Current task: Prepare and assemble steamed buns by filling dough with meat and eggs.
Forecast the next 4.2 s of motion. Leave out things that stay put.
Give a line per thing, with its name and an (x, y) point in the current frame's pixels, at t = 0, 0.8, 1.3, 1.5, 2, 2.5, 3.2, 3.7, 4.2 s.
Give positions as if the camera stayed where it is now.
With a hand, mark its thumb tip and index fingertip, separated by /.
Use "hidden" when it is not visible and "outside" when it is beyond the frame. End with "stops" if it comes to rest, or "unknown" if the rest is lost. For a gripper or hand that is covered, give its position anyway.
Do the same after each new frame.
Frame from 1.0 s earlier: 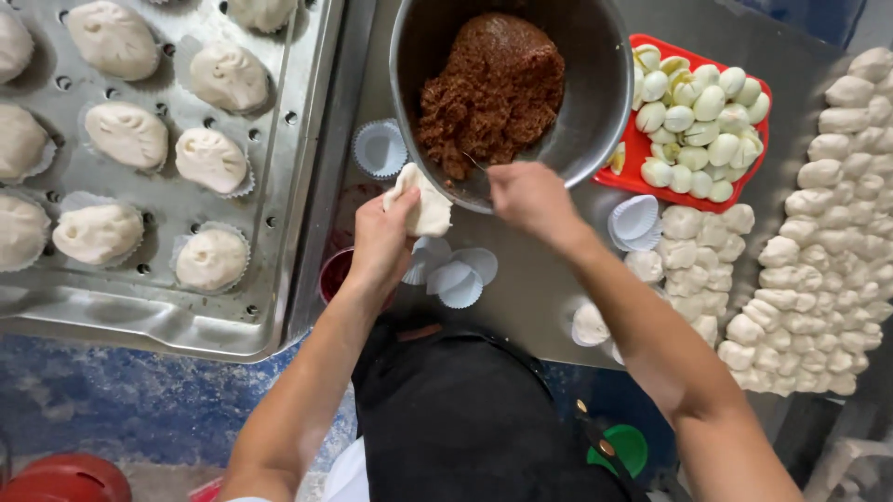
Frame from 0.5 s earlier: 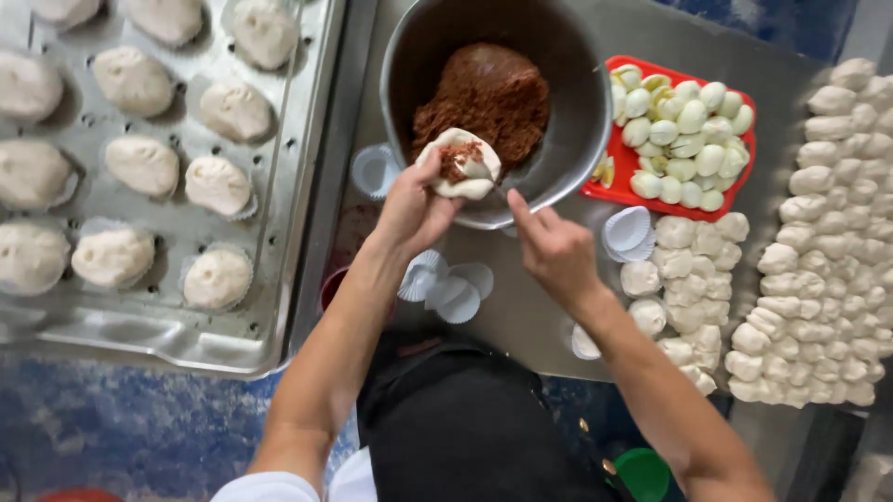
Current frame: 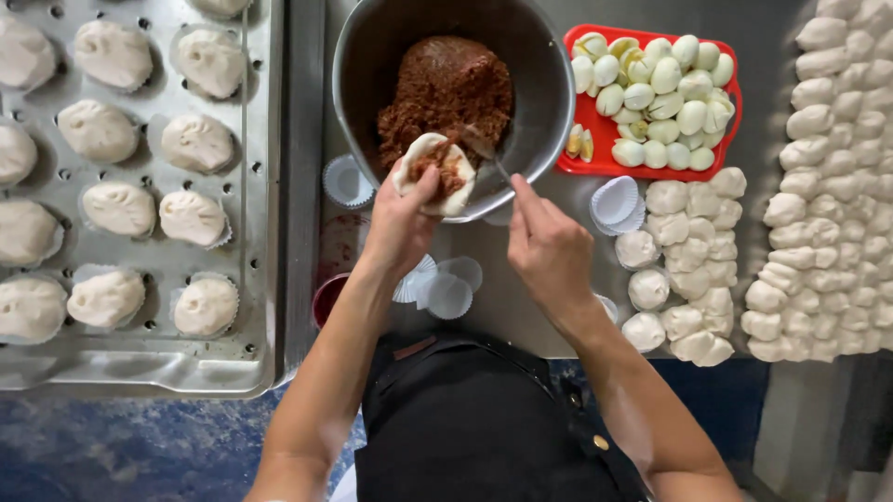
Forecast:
flattened dough wrapper: (435, 174) (451, 185) (449, 185) (450, 180) (441, 172) (473, 173) (492, 185) (512, 223) (525, 263)
metal spoon: (493, 158) (508, 163) (517, 183) (509, 194) (507, 183) (517, 184) hidden hidden hidden
boiled egg wedge: (575, 139) (575, 139) (575, 139) (575, 139) (575, 139) (573, 131) (575, 164) (519, 236) (517, 264)
left hand: (432, 170)/(436, 147) (423, 171)/(445, 155) (443, 173)/(453, 157) (441, 170)/(451, 152) (430, 171)/(440, 152) (467, 172)/(476, 157) (476, 176)/(492, 163) (524, 240)/(529, 208) (528, 286)/(536, 231)
right hand: (516, 210)/(515, 177) (531, 221)/(530, 184) (543, 230)/(541, 195) (535, 244)/(534, 212) (522, 190)/(521, 173) (584, 121)/(590, 108) (598, 157)/(592, 142) (541, 260)/(541, 229) (571, 259)/(554, 227)

